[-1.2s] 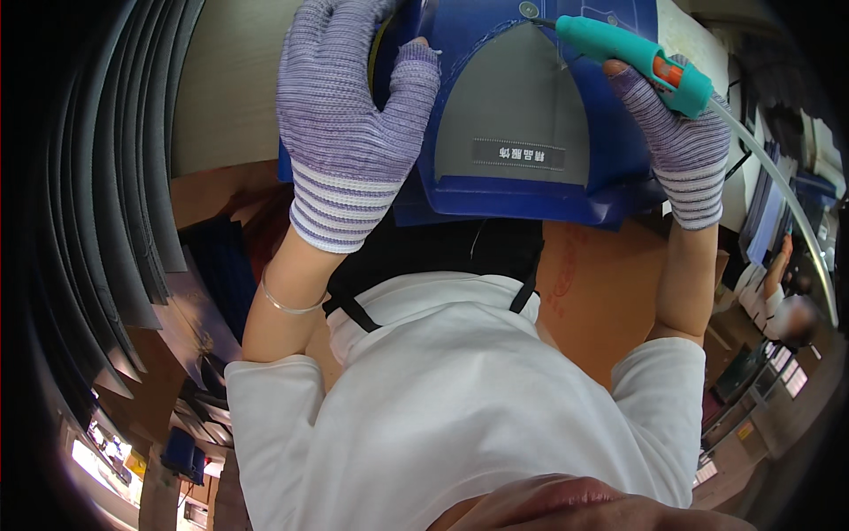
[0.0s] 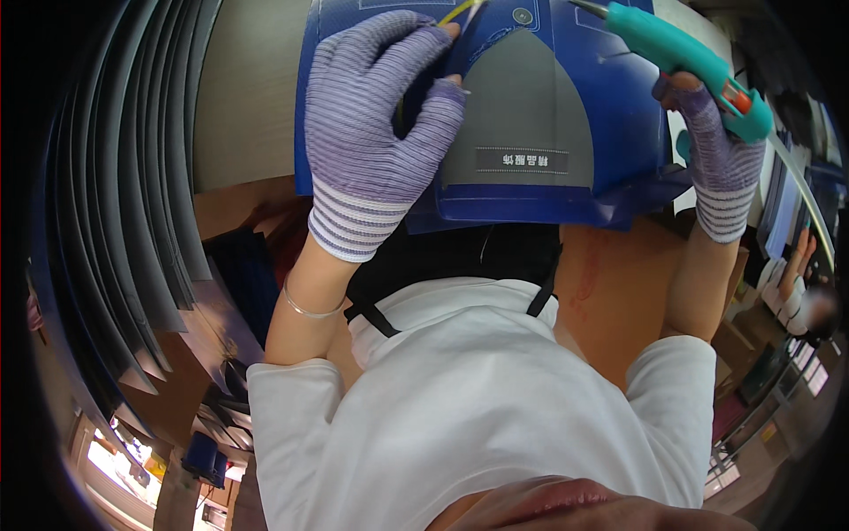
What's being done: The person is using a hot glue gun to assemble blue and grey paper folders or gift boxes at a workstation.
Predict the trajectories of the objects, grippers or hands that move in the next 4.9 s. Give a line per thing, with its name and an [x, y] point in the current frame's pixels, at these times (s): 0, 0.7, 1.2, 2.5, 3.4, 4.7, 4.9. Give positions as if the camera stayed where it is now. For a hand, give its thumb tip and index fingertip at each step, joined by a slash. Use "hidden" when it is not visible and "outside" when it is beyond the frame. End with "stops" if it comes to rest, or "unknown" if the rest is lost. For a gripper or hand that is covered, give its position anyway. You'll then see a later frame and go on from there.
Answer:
teal hot glue gun: [683, 60] [657, 88] [627, 58] [663, 139] [658, 121] [719, 116] [676, 86]
blue and grey paper folder: [511, 113] [511, 113] [511, 113] [511, 126] stops
yellow-edged blue strip: [454, 17] [499, 43] [499, 45] [502, 46] hidden hidden hidden
left hand: [445, 76]/[452, 29] [465, 91]/[477, 57] [464, 92]/[478, 60] [469, 93]/[477, 62] [477, 90]/[492, 56] [463, 93]/[476, 61] [453, 93]/[467, 64]
right hand: [672, 86]/[665, 72] [630, 107]/[643, 89] [603, 75]/[622, 62] [638, 153]/[671, 140] [648, 182]/[672, 162] [711, 159]/[700, 109] [659, 113]/[653, 74]

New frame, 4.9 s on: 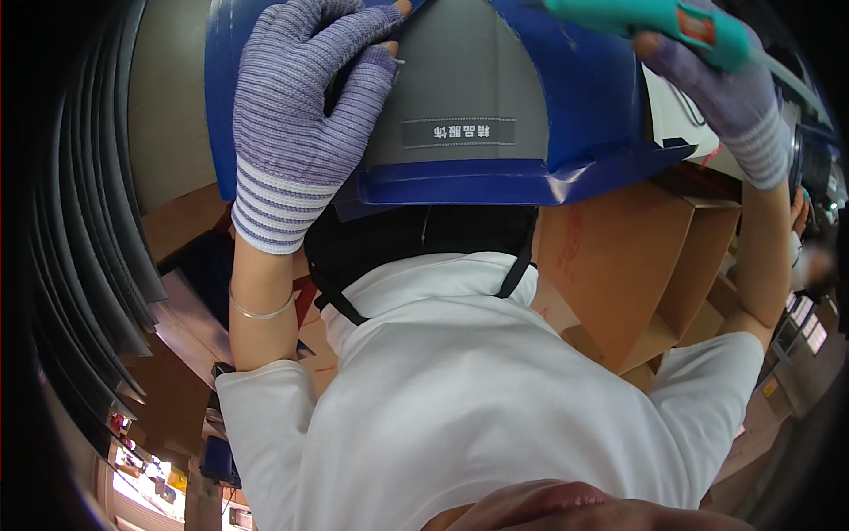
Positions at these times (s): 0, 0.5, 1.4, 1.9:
teal hot glue gun: [653, 16] outside [720, 66] [720, 66]
left hand: [374, 53]/[386, 18] [389, 48]/[402, 8] [362, 42]/[372, 6] [390, 39]/outside
right hand: [634, 50]/[624, 8] [591, 28]/[629, 13] [615, 196]/[619, 147] [610, 188]/[596, 132]

